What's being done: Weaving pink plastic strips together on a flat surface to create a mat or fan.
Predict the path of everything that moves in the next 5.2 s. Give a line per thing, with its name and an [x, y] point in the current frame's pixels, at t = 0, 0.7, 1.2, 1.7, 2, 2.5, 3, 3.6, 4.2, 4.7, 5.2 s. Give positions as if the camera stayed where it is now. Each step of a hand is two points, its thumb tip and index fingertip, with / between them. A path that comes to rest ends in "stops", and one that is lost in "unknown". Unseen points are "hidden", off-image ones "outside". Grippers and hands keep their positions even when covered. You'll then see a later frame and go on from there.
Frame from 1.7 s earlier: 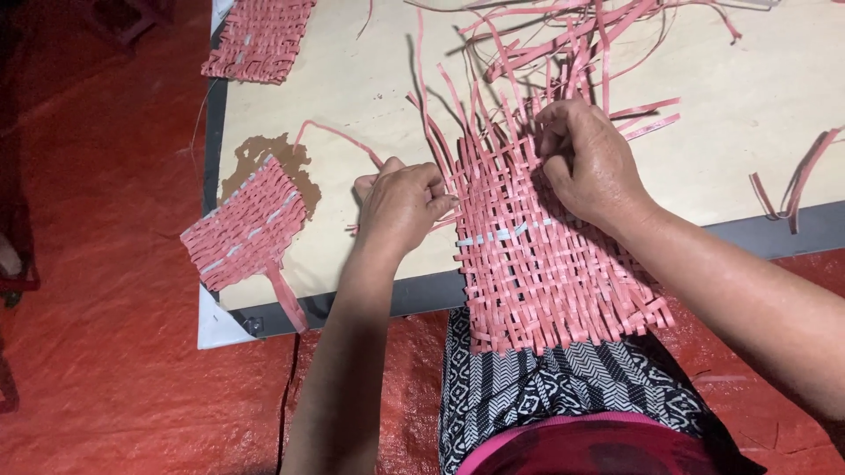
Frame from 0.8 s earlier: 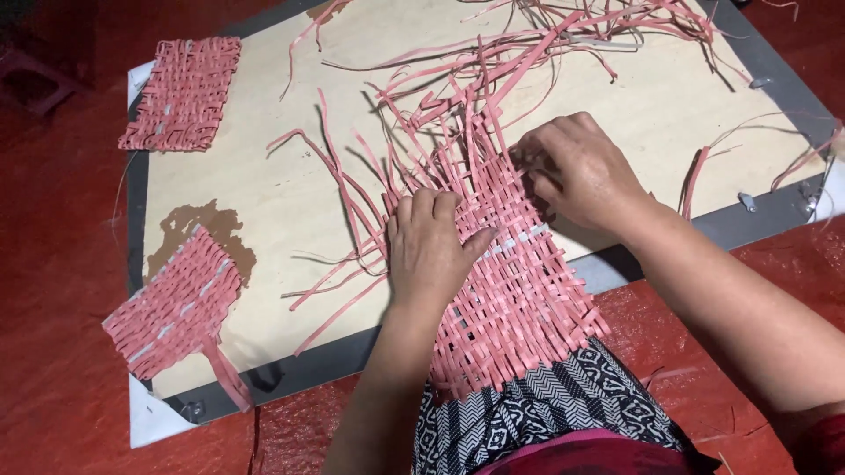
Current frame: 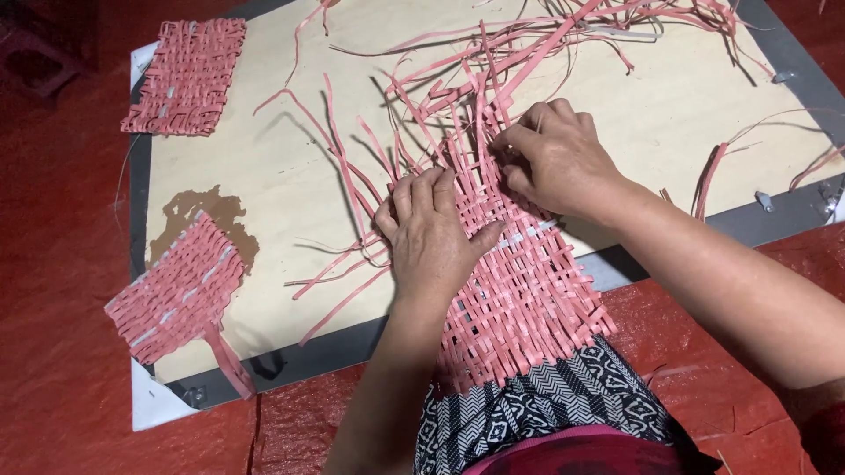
unfinished pink woven mat with loose strip ends: [496, 261] [493, 260] [496, 258] [496, 258] [492, 258] [472, 256] [476, 255] stops
left hand: [497, 228]/[452, 173] [497, 226]/[456, 173] [508, 227]/[461, 183] [503, 226]/[462, 182] [496, 224]/[464, 184] [435, 222]/[396, 178] [435, 229]/[391, 200] [437, 234]/[392, 205] [439, 234]/[385, 216] [440, 236]/[389, 224] [440, 229]/[388, 214]
right hand: [513, 171]/[503, 148] [519, 174]/[512, 150] [518, 179]/[520, 160] [515, 179]/[507, 160] [517, 176]/[507, 166] [464, 201]/[453, 170] [454, 206]/[448, 185] [438, 217]/[428, 194] [439, 218]/[425, 196] [440, 218]/[423, 203] [478, 180]/[463, 150]

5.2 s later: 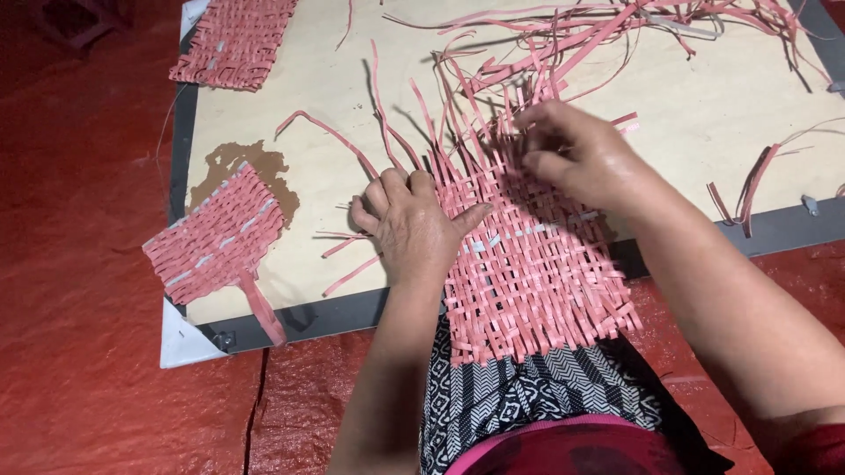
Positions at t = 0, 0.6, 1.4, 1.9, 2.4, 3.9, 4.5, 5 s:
left hand: [485, 210]/[433, 189] [486, 190]/[476, 175] [482, 188]/[476, 175] [521, 205]/[503, 158] [521, 204]/[503, 168] [530, 207]/[516, 158] [519, 206]/[518, 168] [525, 204]/[519, 167]
right hand: [532, 163]/[520, 131] [519, 184]/[503, 158] [641, 114]/[641, 101] [544, 166]/[542, 149] [543, 169]/[535, 158] [527, 138]/[527, 127] [564, 160]/[551, 156] [563, 165]/[546, 151]

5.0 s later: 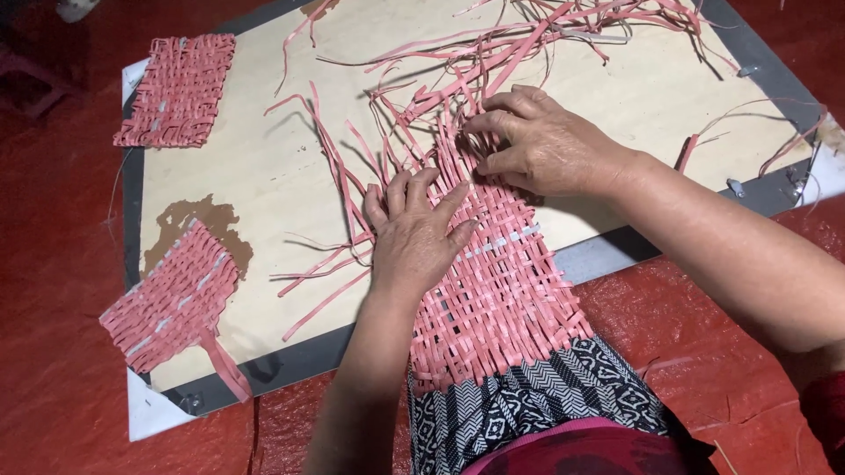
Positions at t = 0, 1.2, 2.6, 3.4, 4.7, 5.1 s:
unfinished pink woven mat with loose strip ends: [473, 260] [473, 262] [477, 259] [473, 259] [476, 262] [453, 273]
left hand: [472, 222]/[462, 188] [474, 220]/[462, 188] [472, 226]/[465, 191] [470, 226]/[463, 191] [470, 228]/[463, 192] [487, 234]/[478, 199]
right hand: [502, 181]/[483, 171] [480, 165]/[469, 147] [492, 169]/[476, 171] [502, 167]/[486, 166] [535, 161]/[527, 150] [520, 181]/[508, 170]

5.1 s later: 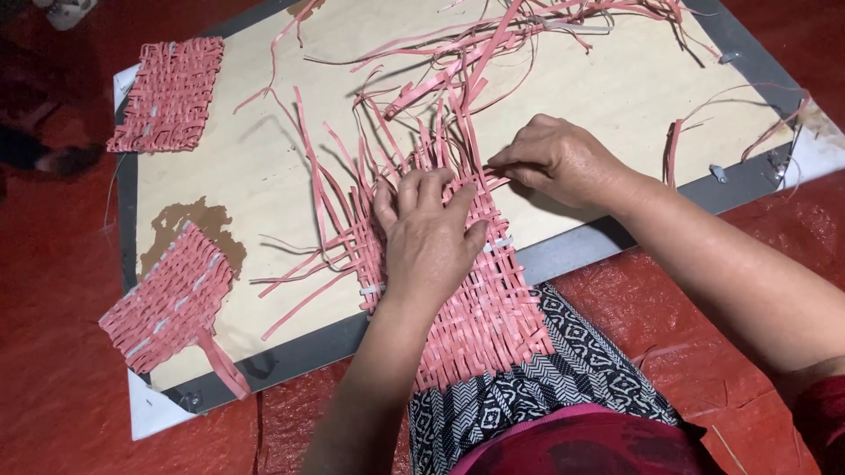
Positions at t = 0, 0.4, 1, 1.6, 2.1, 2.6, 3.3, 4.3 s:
left hand: [478, 229]/[469, 194] [485, 234]/[473, 200] [491, 240]/[462, 195] [486, 248]/[459, 198] [485, 249]/[461, 197] [491, 247]/[464, 207] stops
right hand: [510, 174]/[498, 164] [534, 178]/[519, 137] [534, 175]/[530, 134] [508, 208]/[497, 202] [494, 208]/[496, 205] [502, 199]/[493, 199] [501, 203]/[496, 209] [497, 207]/[495, 198]

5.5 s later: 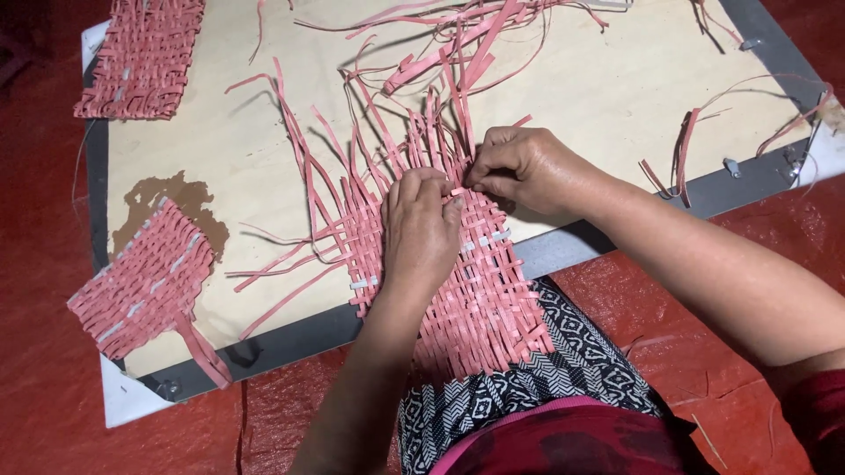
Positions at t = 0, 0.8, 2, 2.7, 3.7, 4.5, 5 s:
left hand: [460, 204]/[452, 193] [448, 196]/[437, 198] [436, 197]/[429, 202] [437, 190]/[428, 198] [421, 210]/[424, 186] [432, 212]/[432, 188] [438, 212]/[435, 194]
right hand: [481, 190]/[478, 188] [485, 182]/[484, 177] [490, 179]/[475, 170] [453, 188]/[443, 185] [467, 178]/[472, 183] [458, 170]/[467, 177] [465, 191]/[479, 184]

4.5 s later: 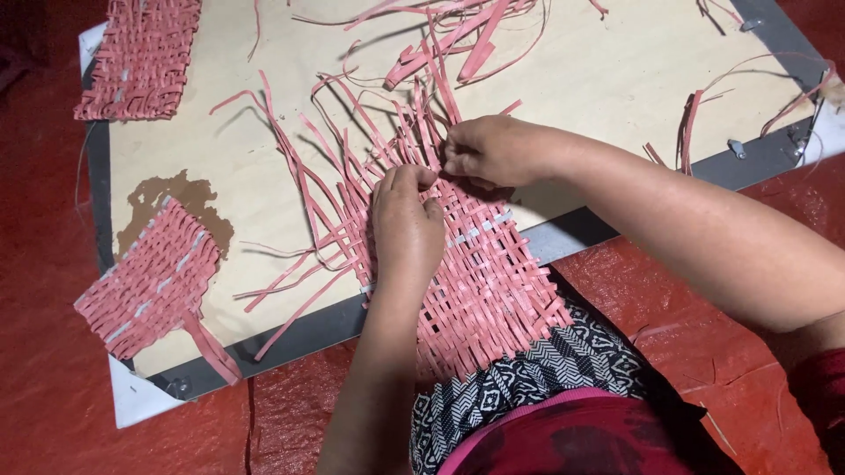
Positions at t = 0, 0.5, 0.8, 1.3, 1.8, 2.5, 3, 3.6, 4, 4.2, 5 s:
unfinished pink woven mat with loose strip ends: [446, 256] [449, 250] [453, 251] [444, 252] [433, 265] [438, 277] [430, 275] [438, 274] stops
left hand: [430, 207]/[429, 183] [437, 207]/[432, 188] [439, 206]/[435, 188] [426, 208]/[423, 193] [344, 224]/[355, 205] [478, 309]/[436, 254] [474, 290]/[423, 244] [481, 255]/[421, 193] [484, 257]/[414, 190] [483, 255]/[412, 190] [482, 256]/[413, 199]
right hand: [456, 163]/[465, 170] [463, 184]/[478, 177] [462, 178]/[473, 169] [528, 139]/[521, 150] [467, 173]/[461, 168] [475, 181]/[481, 169] [482, 191]/[480, 177] [485, 177]/[480, 173] [506, 179]/[495, 178] [491, 167]/[482, 152] [456, 200]/[450, 180]

